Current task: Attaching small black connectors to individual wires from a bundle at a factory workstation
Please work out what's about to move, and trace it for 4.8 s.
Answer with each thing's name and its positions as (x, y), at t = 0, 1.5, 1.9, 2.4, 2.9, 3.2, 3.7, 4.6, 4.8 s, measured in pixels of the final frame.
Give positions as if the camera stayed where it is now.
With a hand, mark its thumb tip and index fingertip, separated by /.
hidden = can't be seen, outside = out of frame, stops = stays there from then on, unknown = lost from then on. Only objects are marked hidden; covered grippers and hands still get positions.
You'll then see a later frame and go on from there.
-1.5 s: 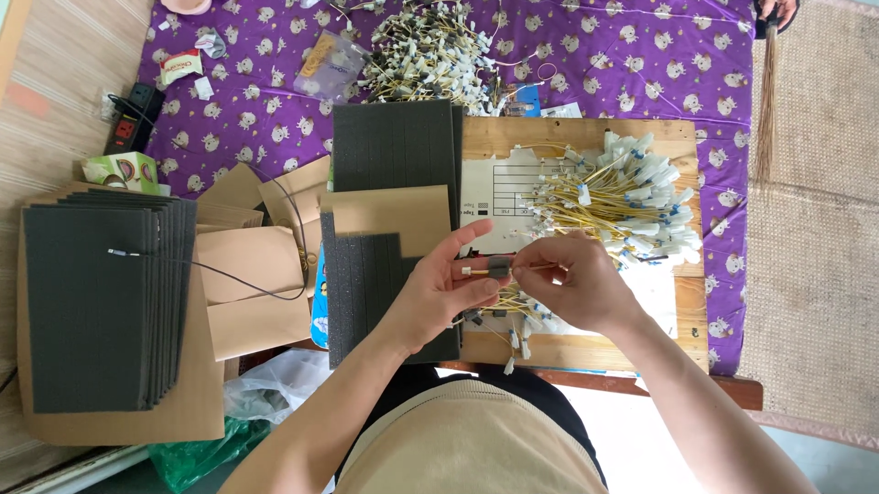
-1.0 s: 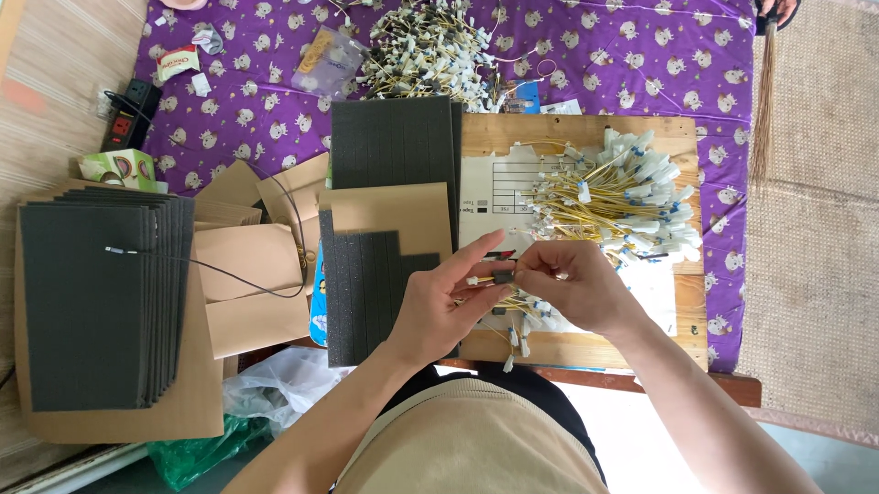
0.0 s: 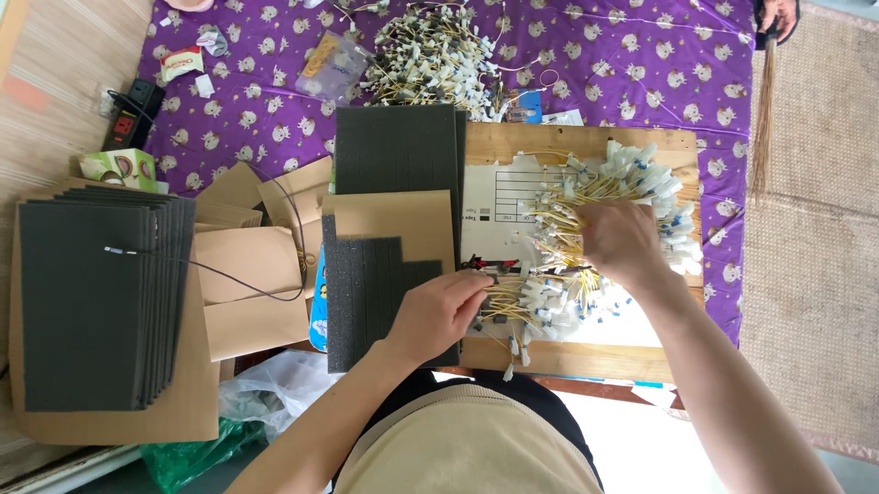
small bunch of yellow wires with white plugs: (593, 220) (586, 222) (601, 217) (543, 249) (531, 254) stops
yellow wire with white plugs: hidden hidden (539, 219) (497, 261) stops
small dark foam strip: (328, 226) (328, 226) (328, 226) (328, 226) (326, 234) (325, 239) (324, 245) (493, 284) (491, 282)
left hand: (481, 295)/(494, 285) (551, 240)/(552, 233) (541, 213)/(544, 216) (470, 261)/(473, 256) (350, 254)/(349, 215) (344, 252)/(337, 222) (350, 252)/(310, 237) (496, 288)/(490, 287) (495, 281)/(489, 283)
right hand: (588, 233)/(584, 235) (568, 235)/(557, 238) (573, 229)/(566, 228) (515, 271)/(518, 262) (520, 266)/(509, 264) (520, 269)/(512, 267) (517, 266)/(510, 266) stops

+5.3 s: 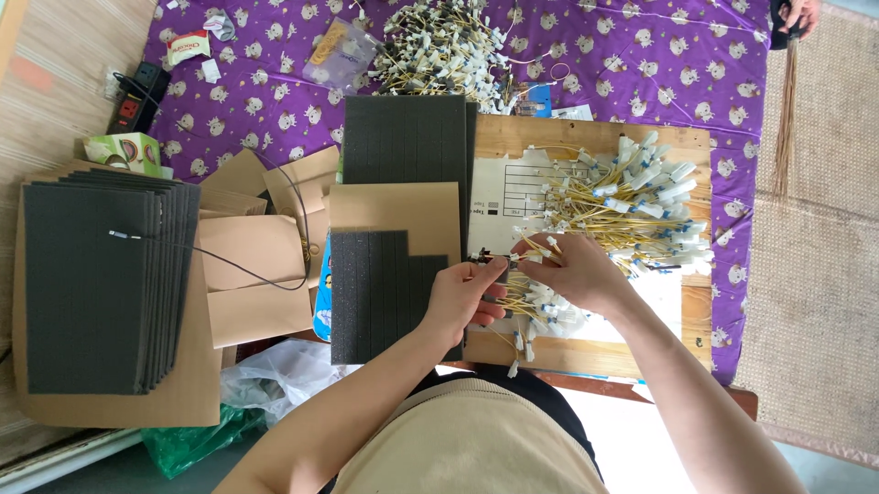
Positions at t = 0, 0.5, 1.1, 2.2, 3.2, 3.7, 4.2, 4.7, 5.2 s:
small bunch of yellow wires with white plugs: (545, 250) (566, 242) (564, 252) (568, 254) (562, 252) (513, 248) (530, 252) (537, 248) (538, 247)
yellow wire with white plugs: (508, 259) (511, 254) (506, 265) (512, 278) (505, 284) hidden hidden hidden hidden
small dark foam strip: (501, 272) (507, 236) (506, 271) (516, 275) hidden hidden hidden hidden hidden
small dark foam strip: hidden hidden hidden hidden hidden hidden hidden (404, 247) (498, 274)
left hand: (508, 260)/(496, 282) (461, 231)/(506, 243) (512, 282)/(506, 255) (515, 299)/(507, 239) (493, 292)/(503, 271) (470, 289)/(476, 281) (402, 262)/(407, 235) (415, 261)/(396, 246) (499, 277)/(494, 275)
right hand: (524, 265)/(514, 256) (532, 255)/(529, 248) (525, 268)/(525, 262) (528, 273)/(529, 286) (544, 265)/(539, 264) (500, 258)/(501, 249) (513, 270)/(518, 260) (518, 268)/(520, 262) (512, 267)/(512, 256)

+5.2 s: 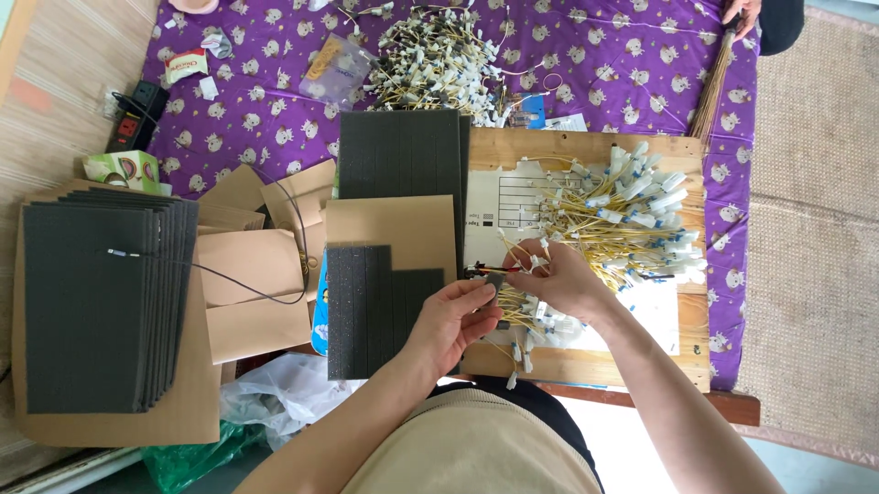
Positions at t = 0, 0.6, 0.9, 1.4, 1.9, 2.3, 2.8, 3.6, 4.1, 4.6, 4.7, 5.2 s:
small bunch of yellow wires with white plugs: (532, 259) (534, 256) (539, 251) (559, 252) (567, 261) (557, 259) (551, 265) (557, 279) (607, 257) (519, 275) (517, 275) (528, 277)
yellow wire with white plugs: (501, 270) (502, 268) (505, 270) (509, 270) (509, 265) (506, 274) (509, 287) (509, 277) (509, 287) hidden hidden hidden
small dark foam strip: (493, 287) (494, 286) (497, 278) (504, 257) (504, 263) (499, 271) hidden hidden hidden hidden hidden hidden
left hand: (494, 290)/(490, 288) (503, 273)/(492, 284) (501, 278)/(499, 308) (473, 239)/(513, 250) (497, 268)/(498, 248) (507, 297)/(492, 227) (507, 294)/(522, 262) (511, 285)/(506, 270) (496, 305)/(506, 294) (454, 301)/(464, 297) (422, 285)/(431, 278) (381, 277)/(382, 256)
right hand: (506, 280)/(506, 269) (511, 277)/(508, 267) (514, 271)/(514, 267) (523, 275)/(527, 274) (523, 275)/(528, 275) (517, 278)/(519, 281) (515, 287)/(508, 296) (520, 267)/(513, 272) (592, 251)/(575, 248) (505, 271)/(491, 258) (510, 271)/(495, 259) (514, 278)/(494, 260)

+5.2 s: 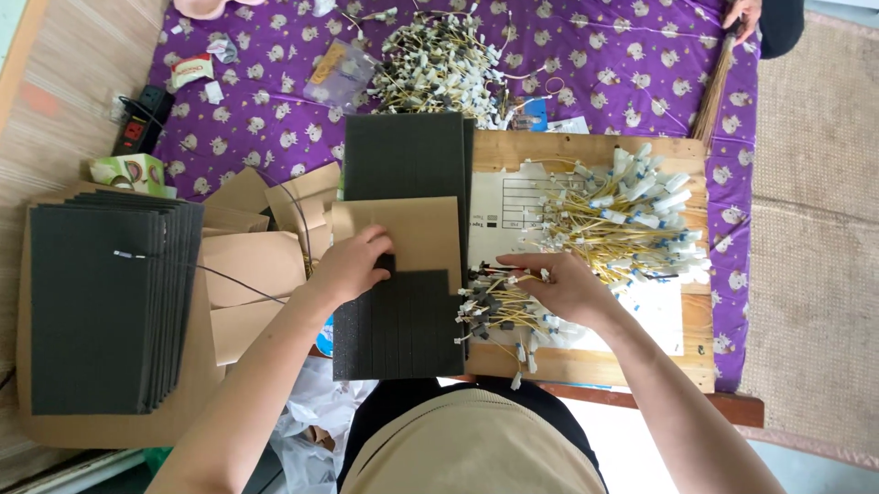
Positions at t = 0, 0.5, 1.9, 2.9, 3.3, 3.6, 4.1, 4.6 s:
small bunch of yellow wires with white plugs: (533, 276) (536, 266) (536, 265) (570, 273) (589, 287) (585, 285) (586, 287) (556, 291)
yellow wire with white plugs: (503, 269) (501, 268) (508, 264) (528, 278) (526, 273) (529, 277) (531, 298) (531, 298)
small dark foam strip: (386, 261) (444, 275) (500, 280) (520, 276) (520, 270) (525, 275) hidden hidden
left hand: (385, 277)/(387, 256) (442, 281)/(433, 272) (506, 261)/(495, 280) (517, 267)/(529, 267) (525, 277)/(519, 240) (522, 290)/(510, 215) (534, 312)/(552, 277) (526, 309)/(534, 285)
right hand: (519, 277)/(498, 260) (519, 274)/(507, 262) (517, 275)/(502, 263) (532, 275)/(531, 272) (538, 282)/(539, 277) (542, 282)/(538, 281) (533, 303)/(535, 310) (549, 287)/(542, 292)

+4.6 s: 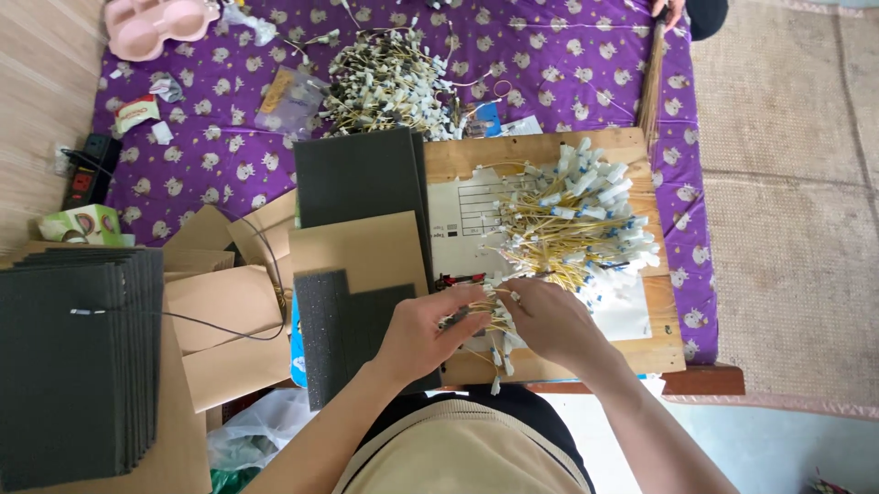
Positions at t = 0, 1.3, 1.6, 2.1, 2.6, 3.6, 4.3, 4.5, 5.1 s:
yellow wire with white plugs: hidden (461, 278) (460, 277) (460, 277) (463, 277) (469, 288) (470, 287) (469, 291) (479, 290)
yellow wire with white plugs: hidden (489, 272) (494, 271) (496, 268) (495, 268) (520, 277) (523, 293) (520, 289) (540, 261)
small dark foam strip: hidden (335, 289) (327, 292) (458, 295) (459, 293) (462, 287) (463, 286) (462, 292) hidden
left hand: (483, 317)/(488, 293) (341, 306)/(339, 283) (344, 307)/(325, 285) (458, 301)/(454, 298) (459, 289)/(456, 296) (423, 262)/(470, 272) (423, 259)/(443, 238) (454, 298)/(438, 233) (466, 314)/(480, 288)
right hand: (505, 292)/(502, 296) (470, 283)/(469, 278) (472, 282)/(471, 279) (470, 280)/(469, 278) (474, 283)/(469, 279) (478, 289)/(484, 292) (489, 287)/(480, 288) (483, 289)/(478, 289) (534, 260)/(522, 253)

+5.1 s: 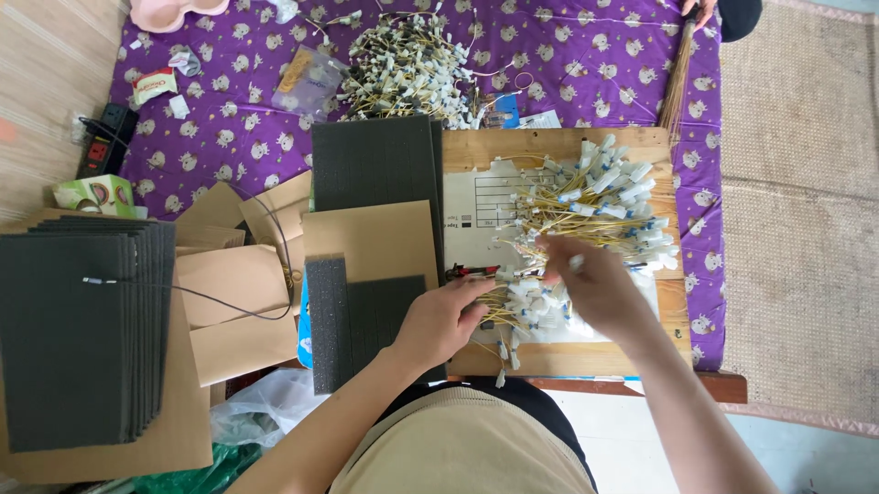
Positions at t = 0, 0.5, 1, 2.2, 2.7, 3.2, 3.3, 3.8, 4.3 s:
yellow wire with white plugs: (560, 258) (478, 272) (473, 269) (479, 270) (480, 269) (480, 270) (480, 270) (483, 274) (487, 275)
small dark foam strip: hidden hidden hidden (470, 294) (477, 285) (475, 285) (475, 286) (471, 259) (474, 277)
left hand: (481, 307)/(496, 282) (455, 258)/(455, 265) (451, 268)/(453, 272) (467, 308)/(457, 290) (474, 285)/(474, 290) (480, 270)/(473, 284) (479, 270)/(473, 286) (438, 247)/(483, 260) (491, 294)/(484, 261)
right hand: (555, 257)/(542, 249) (492, 278)/(483, 276) (488, 269)/(486, 265) (489, 273)/(485, 271) (490, 274)/(484, 273) (493, 277)/(483, 273) (493, 279)/(483, 272) (494, 274)/(491, 276) (497, 281)/(493, 278)

